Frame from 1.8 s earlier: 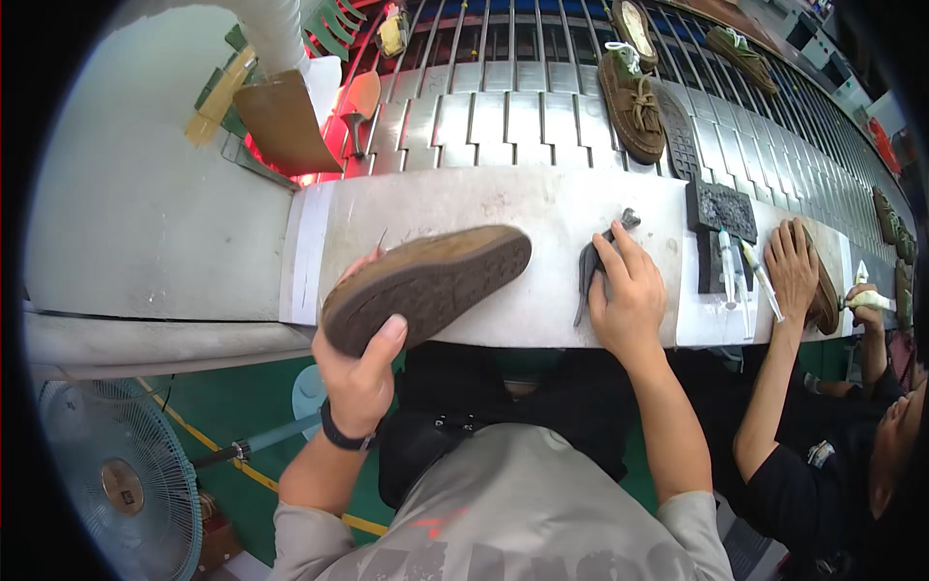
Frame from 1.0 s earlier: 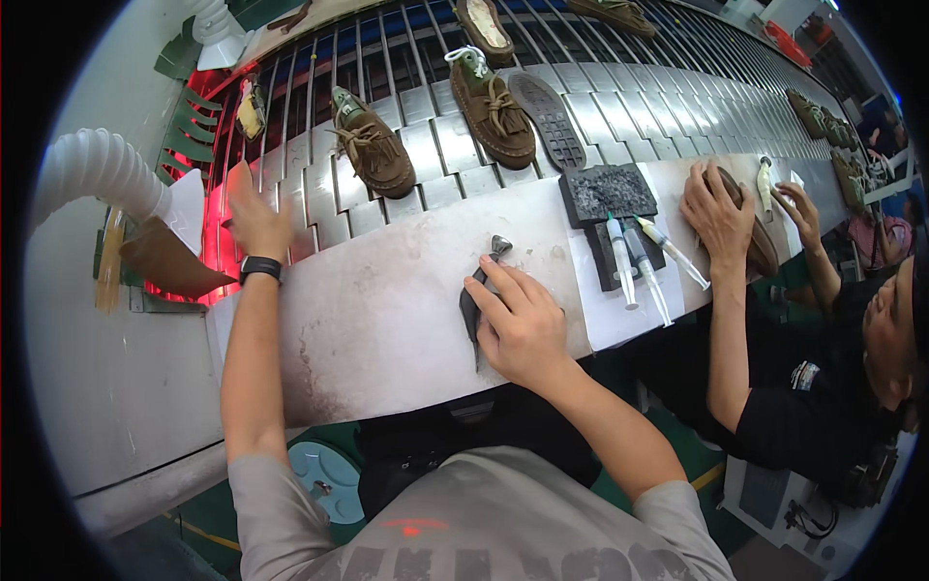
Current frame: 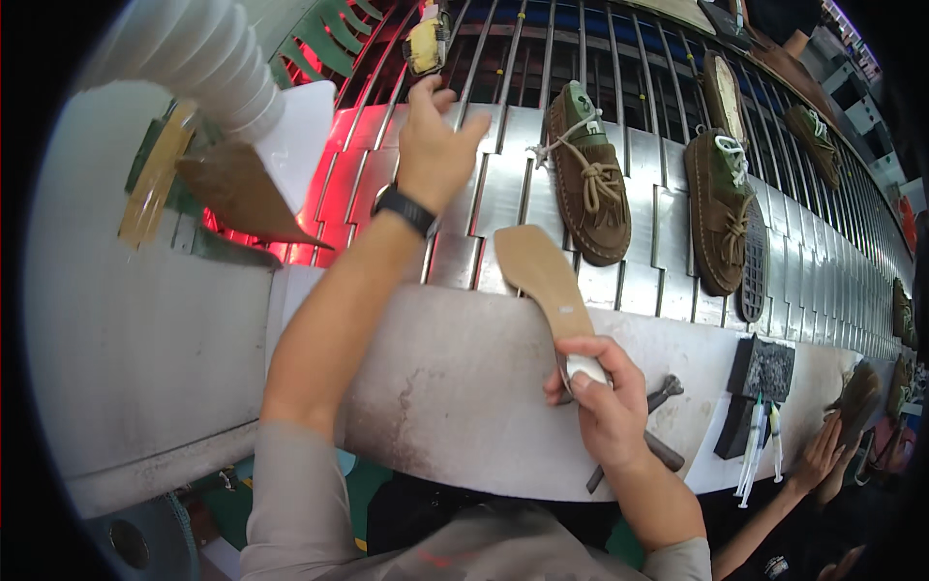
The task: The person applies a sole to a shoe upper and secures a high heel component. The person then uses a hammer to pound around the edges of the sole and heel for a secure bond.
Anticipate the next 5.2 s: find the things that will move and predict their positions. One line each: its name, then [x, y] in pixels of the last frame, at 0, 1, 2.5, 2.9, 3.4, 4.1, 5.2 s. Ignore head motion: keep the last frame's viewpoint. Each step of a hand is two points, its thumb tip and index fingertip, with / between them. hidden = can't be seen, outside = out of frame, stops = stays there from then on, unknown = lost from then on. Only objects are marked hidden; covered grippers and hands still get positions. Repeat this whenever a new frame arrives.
tan sole with metallic high heel: [560, 302] [561, 294] [541, 375] [573, 491] [509, 578] [436, 566] [429, 564]
metallic sandal upper on green last: [425, 44] [403, 386] [281, 447] [282, 423] outside outside outside
left hand: [482, 110]/[433, 75] [381, 418]/[342, 375] [206, 385]/[228, 306] [189, 348]/[231, 289] [390, 580]/[454, 524] outside/[431, 528] outside/[412, 543]
right hand: [575, 370]/[560, 342] [586, 333]/[588, 299] [540, 423]/[551, 416] [632, 542]/[600, 522] outside/[460, 560] outside/[411, 568] [414, 574]/[405, 567]

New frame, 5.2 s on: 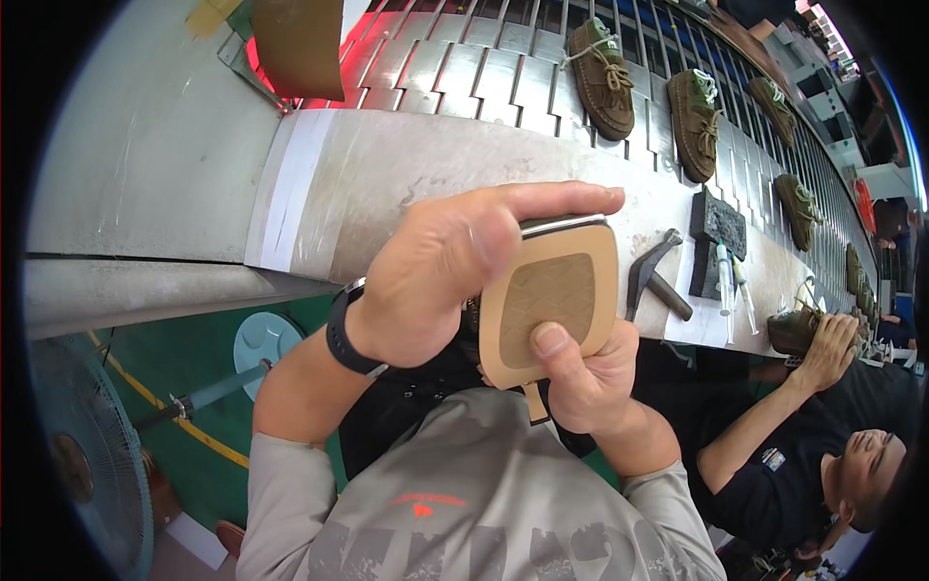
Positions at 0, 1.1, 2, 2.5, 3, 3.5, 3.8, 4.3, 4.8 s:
tan sole with metallic high heel: [546, 308] [565, 201] [408, 354] [419, 369] [439, 395] [586, 244] [573, 252] [533, 307] [513, 268]
metallic sandal upper on green last: [530, 228] [518, 186] [429, 292] [444, 303] [461, 317] [541, 208] [529, 256] [499, 269] [485, 270]
left hand: [529, 217]/[590, 198] [563, 266]/[571, 146] [455, 396]/[425, 260] [469, 398]/[432, 276] [496, 388]/[461, 292] [505, 234]/[503, 189] [516, 174]/[510, 173] [519, 169]/[539, 200] [467, 174]/[541, 212]
right hand: [537, 319]/[511, 330] [552, 241]/[527, 235] [439, 351]/[487, 347] [453, 357]/[497, 363] [476, 358]/[518, 362] [607, 241]/[560, 245] [531, 314]/[492, 289] [572, 345]/[568, 297] [525, 288]/[485, 274]

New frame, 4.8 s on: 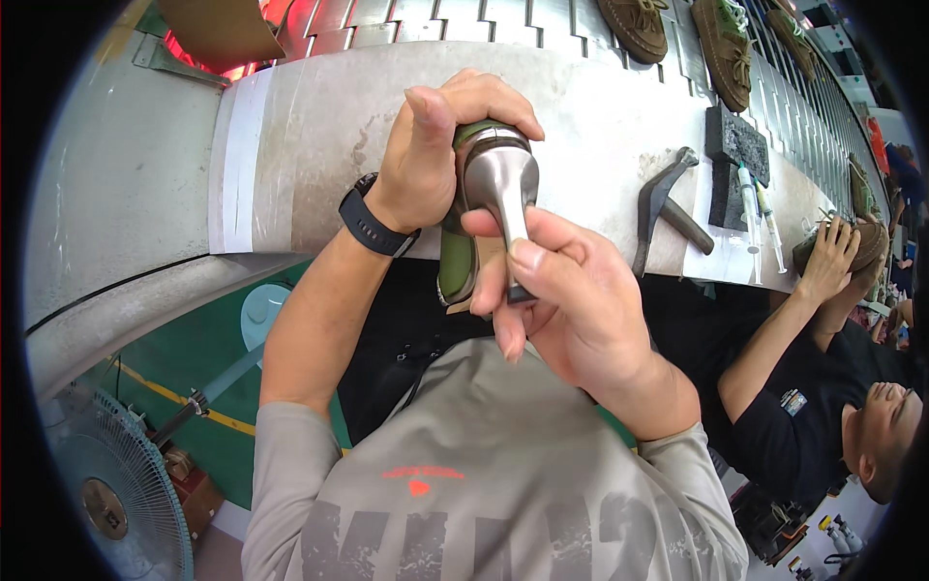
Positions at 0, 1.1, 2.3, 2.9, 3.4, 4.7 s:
tan sole with metallic high heel: [501, 211] [504, 170] [553, 184] [557, 199] [551, 194] [552, 186]
metallic sandal upper on green last: [464, 218] [464, 207] [497, 202] stops
left hand: [413, 101]/[531, 137] [484, 44]/[534, 92] [572, 66]/[565, 92] [587, 69]/[571, 95] [586, 68]/[575, 90] [573, 62]/[568, 87]
right hand: [518, 238]/[468, 221] [522, 160]/[488, 170] [583, 111]/[576, 153] [529, 151]/[543, 142] [529, 159]/[536, 138] [536, 171]/[538, 155]

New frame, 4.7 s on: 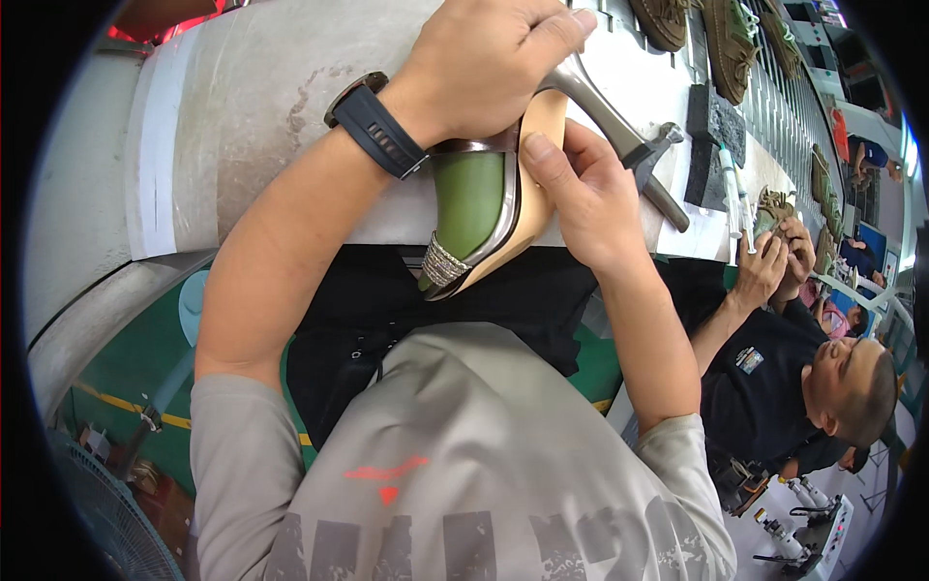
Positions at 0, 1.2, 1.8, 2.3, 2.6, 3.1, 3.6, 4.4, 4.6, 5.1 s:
tan sole with metallic high heel: [537, 160] [487, 137] [472, 181] [497, 180] [494, 179] [517, 182] [525, 183] [540, 165] [556, 156] [571, 150]
metallic sandal upper on green last: [470, 182] [469, 100] [472, 121] [491, 114] [500, 112] [502, 111] [534, 111] [540, 113] stops
cobbler's hammer: [650, 171] [650, 171] [650, 171] [650, 171] [650, 171] [650, 171] [632, 180] [618, 236] [602, 253] [597, 264]
left hand: [586, 20]/[567, 46] [443, 193]/[420, 87] [461, 200]/[463, 118] [482, 200]/[483, 121] [476, 209]/[509, 119] [500, 228]/[523, 136] [528, 157]/[537, 69] [516, 174]/[541, 67] [515, 192]/[549, 68] [517, 205]/[551, 71]
right hand: [519, 142]/[515, 121] [511, 149]/[525, 71] [480, 178]/[504, 110] [523, 158]/[541, 87] [522, 163]/[532, 94] [539, 165]/[544, 78] [651, 200]/[643, 146] [576, 201]/[603, 160] [546, 225]/[570, 184] [549, 215]/[578, 185]

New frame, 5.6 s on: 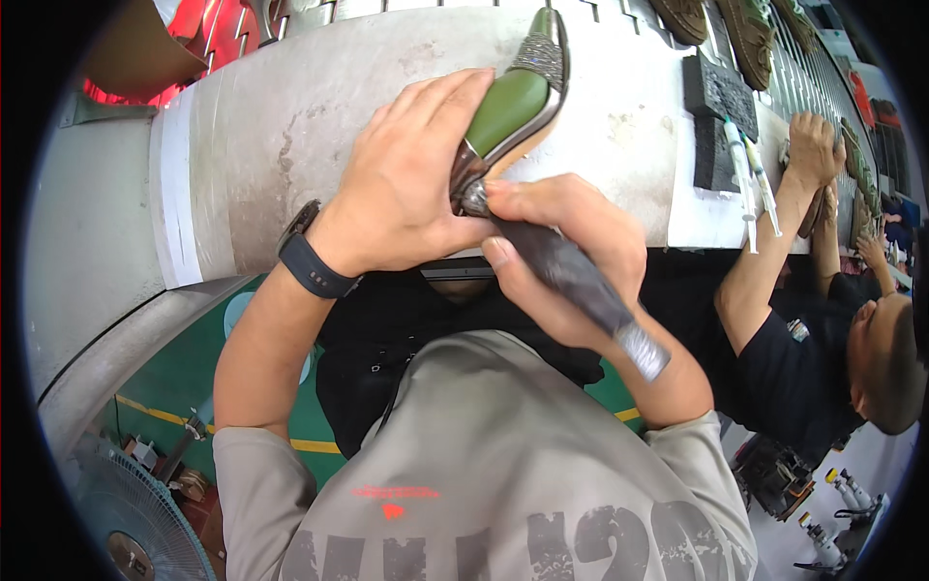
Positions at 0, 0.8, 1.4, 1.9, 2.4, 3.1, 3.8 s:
tan sole with metallic high heel: [515, 153] [544, 136] [544, 130] [533, 149] [528, 148] [543, 146] [546, 132]
metallic sandal upper on green last: [501, 116] [513, 135] [507, 136] [504, 120] [506, 142] [522, 144] [511, 140]
cobbler's hammer: [563, 269] [649, 203] [665, 185] [668, 175] [667, 161] [689, 106] [680, 190]
left hand: [490, 199]/[491, 69] [512, 169]/[542, 36] [510, 174]/[530, 47] [514, 130]/[518, 60] [517, 177]/[532, 40] [520, 171]/[554, 41] [506, 177]/[529, 37]
right hand: [496, 234]/[505, 197] [600, 193]/[587, 158] [582, 193]/[591, 151] [592, 189]/[604, 146] [591, 177]/[597, 133] [617, 130]/[612, 96] [587, 197]/[593, 153]

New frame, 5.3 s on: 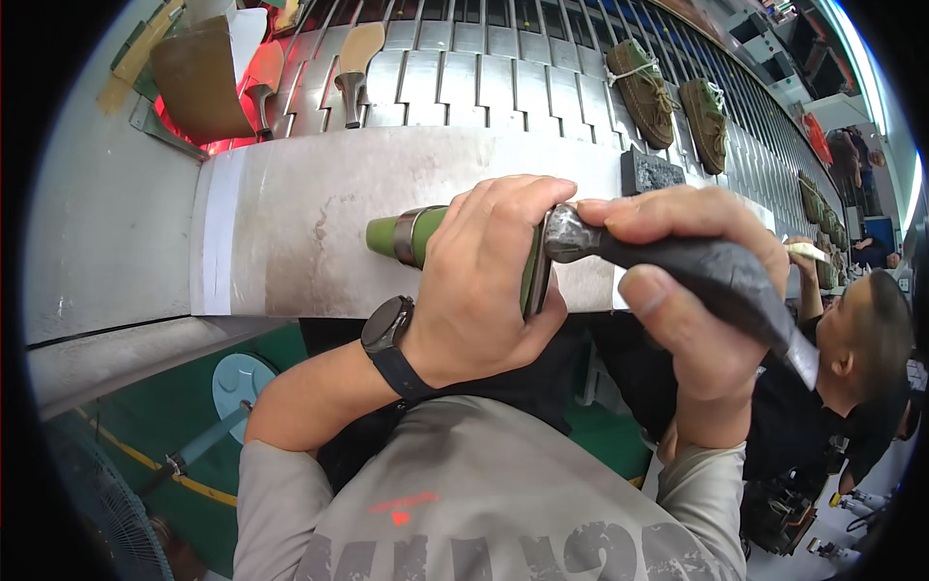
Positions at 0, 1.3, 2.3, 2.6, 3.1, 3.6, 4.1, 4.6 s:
tan sole with metallic high heel: [546, 276] [455, 248] [456, 248] [455, 245] [457, 247] [452, 244] [460, 251] [463, 246]
metallic sandal upper on green last: [436, 240] [418, 254] [417, 253] [417, 252] [418, 254] [416, 252] [417, 257] [421, 258]
cobbler's hammer: [690, 273] [553, 317] [562, 292] [580, 318] [512, 424] [556, 267] [532, 239] [520, 213]
left hand: [542, 258]/[566, 176] [486, 319]/[462, 299] [464, 305]/[463, 295] [466, 302]/[465, 292] [470, 302]/[465, 290] [467, 305]/[465, 293] [471, 316]/[467, 305] [477, 324]/[472, 312]
right hand: [637, 286]/[627, 220] [518, 314]/[513, 287] [515, 296]/[512, 271] [557, 323]/[554, 282] [486, 404]/[484, 378] [571, 250]/[560, 235] [556, 200]/[534, 212] [525, 175]/[510, 195]

